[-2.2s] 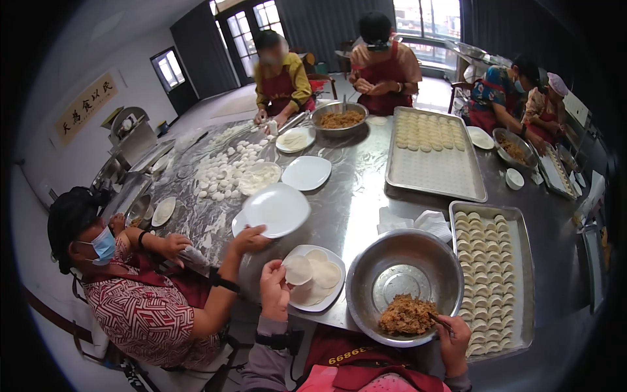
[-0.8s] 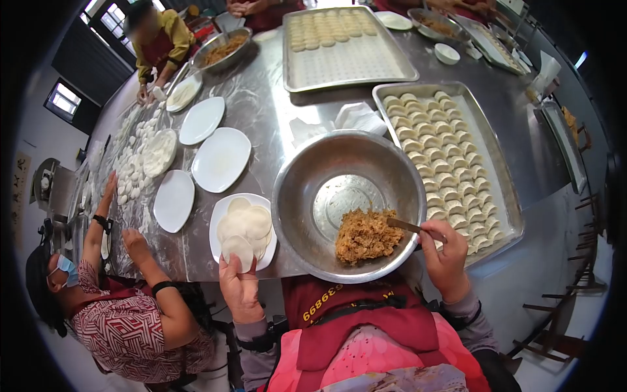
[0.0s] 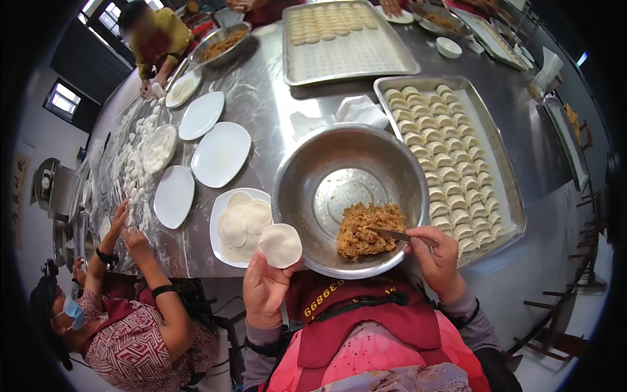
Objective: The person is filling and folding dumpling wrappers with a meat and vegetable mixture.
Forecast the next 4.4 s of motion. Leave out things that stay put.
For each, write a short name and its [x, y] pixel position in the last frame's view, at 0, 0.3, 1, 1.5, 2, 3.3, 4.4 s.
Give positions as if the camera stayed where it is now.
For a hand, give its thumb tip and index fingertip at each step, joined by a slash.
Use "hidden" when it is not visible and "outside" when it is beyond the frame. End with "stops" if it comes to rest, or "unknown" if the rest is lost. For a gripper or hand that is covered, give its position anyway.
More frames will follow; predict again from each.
round white dumpling wrapper: [280, 245] [302, 246] [345, 221] [331, 226] [340, 229] [345, 231] [315, 223]
flat metal filling spatula: [397, 235] [404, 231] [364, 230] [364, 241] [396, 218] [385, 227] [427, 205]
left hand: [256, 250]/[271, 231] [281, 250]/[295, 232] [292, 217]/[338, 200] [280, 223]/[327, 205] [289, 221]/[337, 208] [301, 228]/[344, 209] [270, 224]/[307, 205]
right hand: [415, 238]/[411, 233] [412, 227]/[407, 223] [407, 241]/[402, 233] [415, 234]/[408, 225] [431, 204]/[423, 201] [416, 207]/[409, 204] [456, 195]/[449, 189]

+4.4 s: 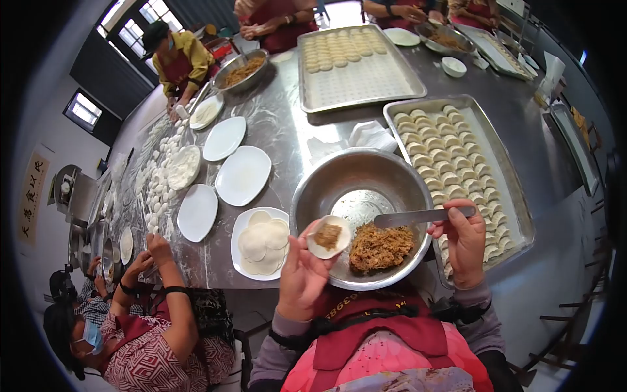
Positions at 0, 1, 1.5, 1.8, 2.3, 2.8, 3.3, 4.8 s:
round white dumpling wrapper: [328, 237] [370, 264] [366, 268] [357, 261] stops
flat metal filling spatula: [419, 217] [432, 241] stops
left hand: [288, 237]/[321, 221] [338, 248]/[368, 243] [374, 277]/[373, 248] [355, 270]/[355, 243] [362, 270]/[357, 240] [364, 270]/[361, 247] [363, 269]/[361, 248] [361, 266]/[358, 240]
right hand: [454, 209]/[448, 203] [392, 278]/[389, 273] [371, 264]/[375, 258] [385, 253]/[385, 242] [375, 263]/[379, 253] [374, 264]/[380, 246] [376, 259]/[380, 251] [372, 262]/[375, 256]

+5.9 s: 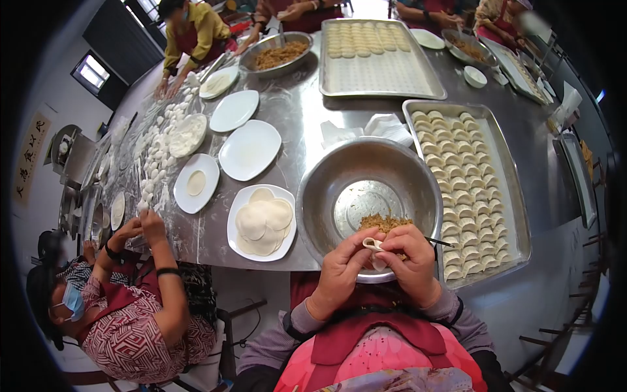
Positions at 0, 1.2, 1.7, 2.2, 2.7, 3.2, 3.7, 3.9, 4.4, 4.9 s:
round white dumpling wrapper: [375, 250] [372, 247] [360, 252] [361, 254] [363, 256] [368, 261] [377, 271] [384, 278] [376, 266] [386, 255]
left hand: [369, 251]/[374, 229] [372, 257]/[375, 232] [364, 259]/[368, 234] [360, 260]/[362, 234] [366, 263]/[370, 238] [365, 263]/[354, 223] [373, 267]/[373, 233] [376, 270]/[381, 242] [380, 265]/[379, 246] [380, 264]/[380, 235]
right hand: [380, 252]/[385, 247] [372, 247]/[378, 240] [364, 259]/[363, 247] [362, 255]/[367, 245] [364, 254]/[367, 244] [358, 266]/[350, 244] [372, 267]/[364, 255] [378, 270]/[369, 260] [380, 263]/[375, 246] [384, 255]/[379, 233]

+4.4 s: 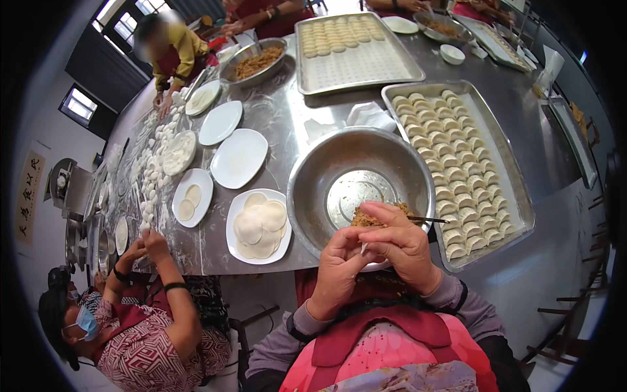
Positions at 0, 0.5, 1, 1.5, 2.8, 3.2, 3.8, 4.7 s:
round white dumpling wrapper: [368, 251] [376, 238] [384, 231] [388, 233] [382, 238] [376, 250] [374, 252] [371, 255]
left hand: [373, 250]/[369, 231] [371, 248]/[368, 220] [365, 236]/[376, 216] [363, 230]/[382, 217] [359, 229]/[380, 221] [360, 228]/[387, 226] [365, 230]/[389, 232] [362, 229]/[389, 234]
right hand: [372, 247]/[363, 230] [374, 239]/[366, 217] [389, 230]/[383, 210] [389, 231]/[387, 208] [382, 242]/[375, 224] [382, 246]/[373, 238] [376, 255]/[367, 245] [383, 254]/[376, 249]

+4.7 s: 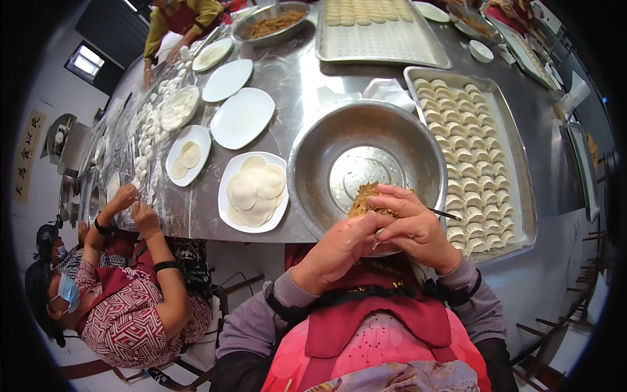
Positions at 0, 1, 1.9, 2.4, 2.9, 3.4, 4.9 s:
round white dumpling wrapper: [374, 241] [389, 229] [395, 227] [383, 231] [373, 239] hidden [405, 233]
left hand: [370, 211]/[396, 221] [369, 204]/[397, 202] [375, 209]/[403, 205] [361, 205]/[394, 205] [365, 206]/[394, 214] [368, 206]/[393, 220] [379, 206]/[405, 203]
right hand: [387, 241]/[380, 236] [397, 225]/[391, 203] [403, 230]/[403, 200] [390, 226]/[381, 209] [381, 233]/[369, 225] [368, 247]/[364, 239] [400, 243]/[404, 208]

